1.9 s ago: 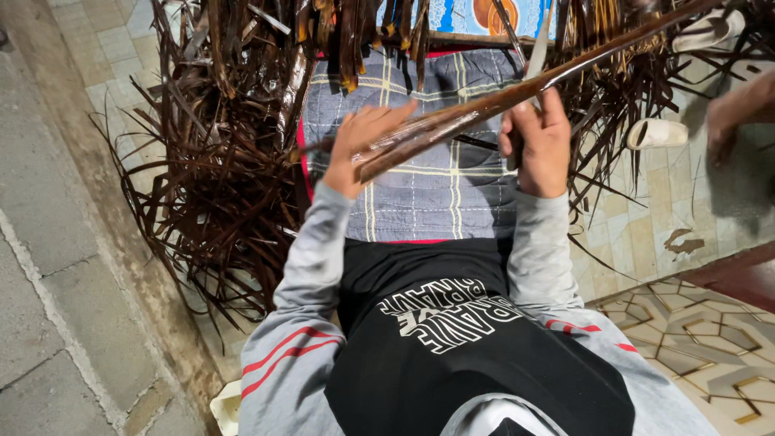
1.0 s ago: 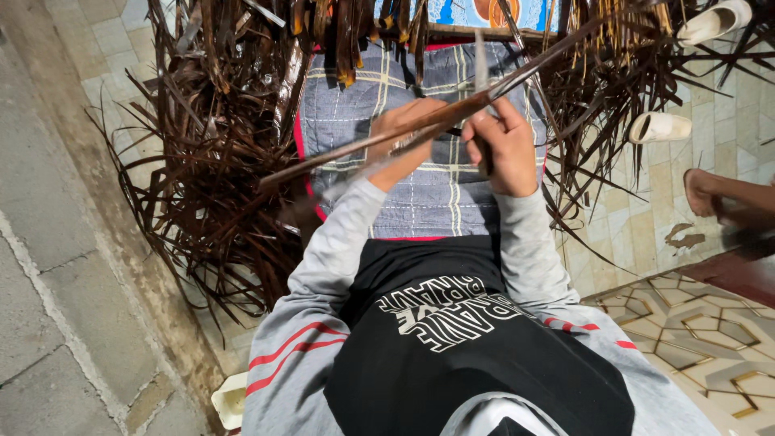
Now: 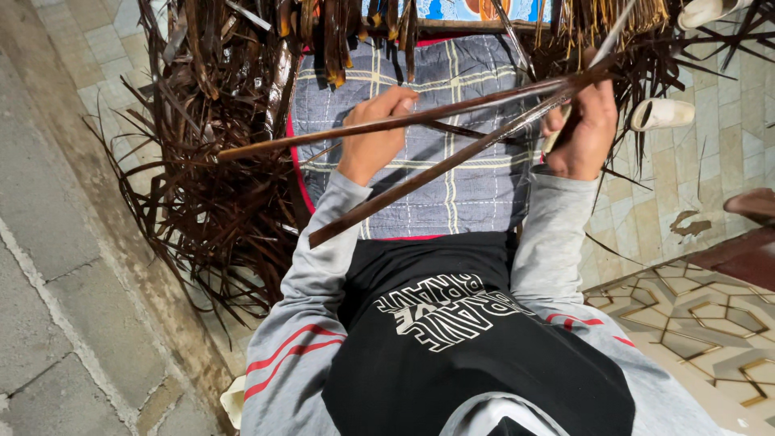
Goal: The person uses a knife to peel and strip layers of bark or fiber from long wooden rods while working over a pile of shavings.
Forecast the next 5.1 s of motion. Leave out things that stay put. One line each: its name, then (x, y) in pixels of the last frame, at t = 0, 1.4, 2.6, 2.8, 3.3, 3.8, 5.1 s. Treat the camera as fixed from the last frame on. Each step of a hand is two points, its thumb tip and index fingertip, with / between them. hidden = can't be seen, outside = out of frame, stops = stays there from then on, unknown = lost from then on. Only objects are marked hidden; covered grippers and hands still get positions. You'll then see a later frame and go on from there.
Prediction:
knife with a pale handle: (587, 73) (491, 93) (435, 100) (464, 85) (449, 102) (461, 92) (480, 86)
long brown palm leaf with a thin rib: (472, 105) (440, 83) (382, 104) (415, 91) (432, 88) (441, 93) (428, 95)
left hand: (405, 101)/(415, 99) (422, 84)/(426, 79) (359, 116)/(351, 132) (405, 102)/(407, 100) (435, 104)/(438, 91) (436, 100)/(434, 100) (420, 110)/(419, 101)
right hand: (580, 79)/(589, 45) (479, 92)/(466, 79) (432, 107)/(419, 68) (467, 75)/(460, 42) (443, 106)/(438, 63) (455, 96)/(445, 66) (475, 83)/(473, 47)

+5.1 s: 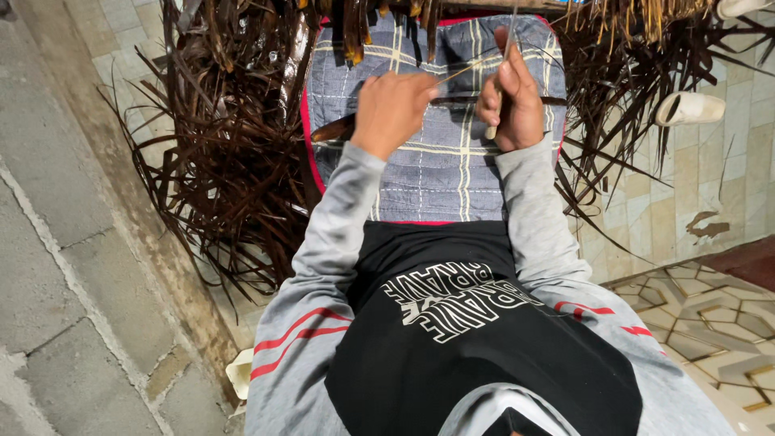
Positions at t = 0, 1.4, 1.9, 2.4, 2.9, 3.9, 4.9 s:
knife with a pale handle: (504, 70) (495, 74) (493, 72) (510, 74) (538, 80) (516, 76) (481, 91)
long brown palm leaf with a thin rib: (448, 78) (473, 68) (475, 67) (474, 66) (476, 65) (452, 81) (474, 73)
left hand: (438, 93)/(438, 83) (470, 82)/(475, 56) (464, 70)/(472, 66) (461, 77)/(463, 85) (457, 65)/(460, 67) (431, 91)/(436, 90) (458, 89)/(467, 78)
right hand: (499, 66)/(499, 28) (493, 69)/(489, 36) (488, 75)/(486, 38) (507, 63)/(503, 35) (548, 69)/(522, 111) (522, 68)/(513, 34) (473, 100)/(471, 52)

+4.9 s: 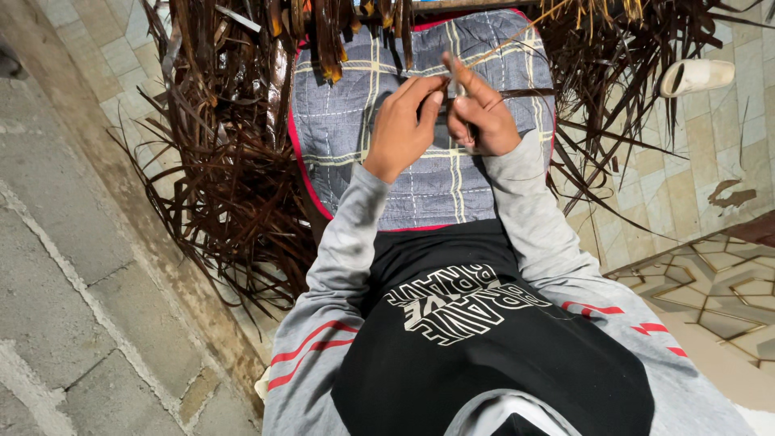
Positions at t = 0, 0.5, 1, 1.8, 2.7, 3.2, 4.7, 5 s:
knife with a pale handle: (460, 93) (481, 80) (485, 78) (493, 76) (508, 72) (511, 68) (551, 59) (579, 63)
long brown palm leaf with a thin rib: (451, 76) (446, 87) (440, 81) (450, 82) (453, 76) (447, 73) (409, 95) (371, 119)
left hand: (436, 95)/(445, 82) (432, 100)/(437, 95) (413, 103)/(419, 98) (431, 91)/(440, 90) (438, 91)/(443, 78) (425, 84)/(427, 67) (392, 107)/(394, 102) (385, 119)/(402, 120)
right hand: (453, 103)/(445, 56) (476, 82)/(463, 48) (480, 77)/(475, 37) (492, 72)/(487, 35) (511, 60)/(509, 27) (512, 58)/(511, 25) (566, 49)/(557, 17) (606, 57)/(583, 11)

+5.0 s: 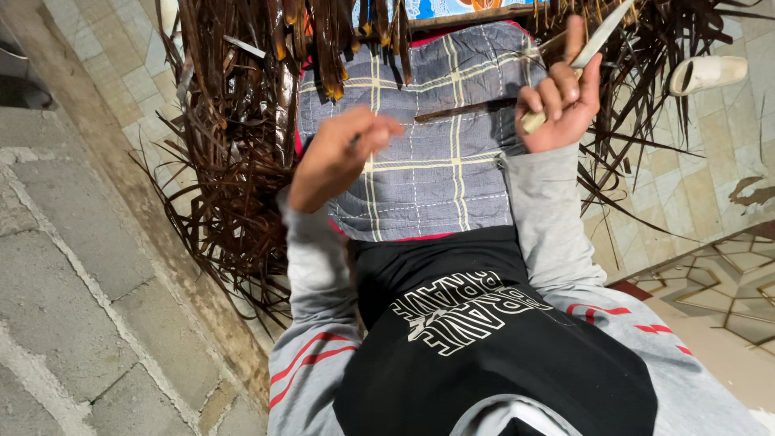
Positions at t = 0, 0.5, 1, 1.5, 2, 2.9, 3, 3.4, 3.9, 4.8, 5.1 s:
knife with a pale handle: (575, 68) (471, 87) (490, 87) (443, 113) (481, 79) (497, 72) (494, 72) (522, 69) (488, 95) (496, 88) (475, 91)
long brown palm leaf with a thin rib: (369, 133) (384, 84) (406, 113) (422, 110) (419, 134) (411, 129) (404, 126) (418, 122) (430, 96) (435, 123) (430, 120)
left hand: (382, 133)/(400, 132) (383, 89)/(379, 83) (430, 124)/(431, 106) (429, 111)/(430, 122) (427, 133)/(434, 127) (428, 125)/(430, 124) (421, 123)/(421, 121) (423, 120)/(426, 125) (423, 106)/(439, 77) (431, 129)/(440, 125) (427, 126)/(437, 120)
right hand: (601, 60)/(576, 18) (470, 90)/(458, 57) (500, 79)/(470, 57) (442, 126)/(433, 82) (478, 86)/(475, 54) (491, 72)/(493, 40) (486, 72)/(484, 52) (527, 67)/(503, 52) (487, 96)/(483, 51) (493, 91)/(485, 52) (464, 101)/(468, 56)

